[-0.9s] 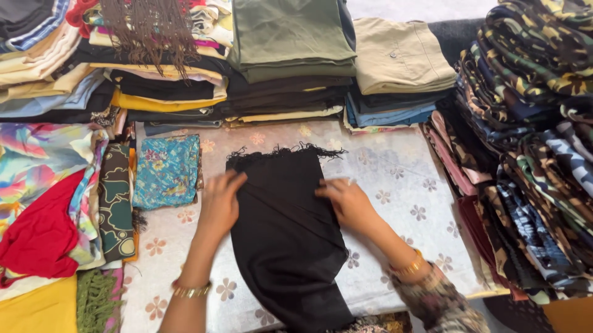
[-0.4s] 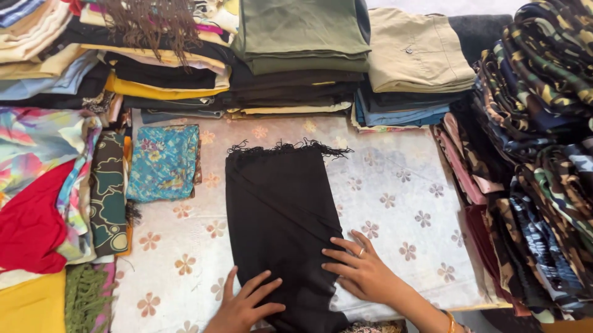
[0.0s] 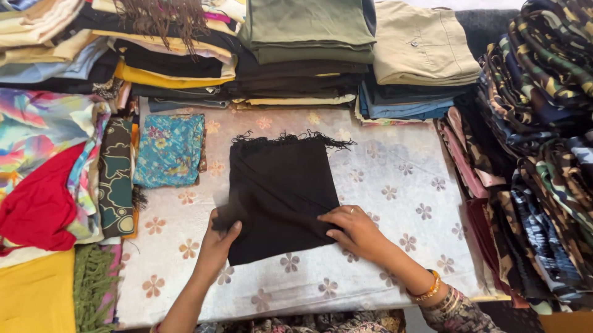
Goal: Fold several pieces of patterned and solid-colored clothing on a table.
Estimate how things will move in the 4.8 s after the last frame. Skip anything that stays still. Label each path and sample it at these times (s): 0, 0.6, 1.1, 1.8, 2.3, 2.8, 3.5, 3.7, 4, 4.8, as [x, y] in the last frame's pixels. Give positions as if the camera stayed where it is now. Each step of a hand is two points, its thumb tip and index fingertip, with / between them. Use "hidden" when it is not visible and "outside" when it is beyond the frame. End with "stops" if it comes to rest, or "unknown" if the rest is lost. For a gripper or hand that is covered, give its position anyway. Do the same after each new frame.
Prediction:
black fringed scarf: [282, 196] [282, 195] [285, 193] [285, 193] [283, 193] [263, 185] [265, 181] [266, 182] [268, 177] [279, 165]
left hand: [240, 230]/[240, 219] [244, 188]/[220, 150] [251, 181]/[238, 142] [266, 183]/[267, 164] [277, 203]/[277, 173] [207, 157]/[222, 149] [243, 180]/[243, 155] [249, 180]/[255, 156] [257, 184]/[265, 167] [260, 169]/[260, 150]
right hand: [329, 238]/[324, 226] [333, 239]/[323, 220] [339, 243]/[331, 228] [358, 247]/[339, 232] [336, 226]/[322, 222] [253, 159]/[255, 153] [272, 185]/[267, 169] [269, 198]/[262, 177] [272, 223]/[253, 212] [305, 154]/[302, 145]

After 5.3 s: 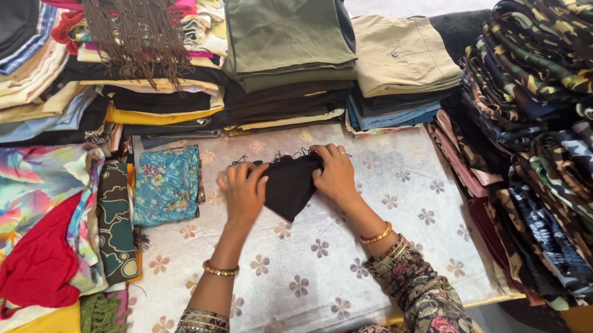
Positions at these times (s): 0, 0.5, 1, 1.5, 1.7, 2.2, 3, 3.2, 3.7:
black fringed scarf: [287, 185] [288, 180] [286, 181] [287, 173] [295, 186] [288, 185] [294, 181] stops
left hand: [268, 180]/[265, 168] [279, 201]/[287, 188] [271, 208]/[275, 179] [260, 186]/[260, 174] [261, 188]/[259, 179] [263, 185]/[256, 168] [288, 194]/[279, 168] stops
right hand: [318, 172]/[311, 153] [323, 186]/[305, 177] [312, 190]/[302, 169] [319, 171]/[315, 162] [336, 177]/[334, 171] [313, 174]/[311, 166] [320, 171]/[325, 164] [319, 170]/[323, 156] [319, 168]/[321, 166]

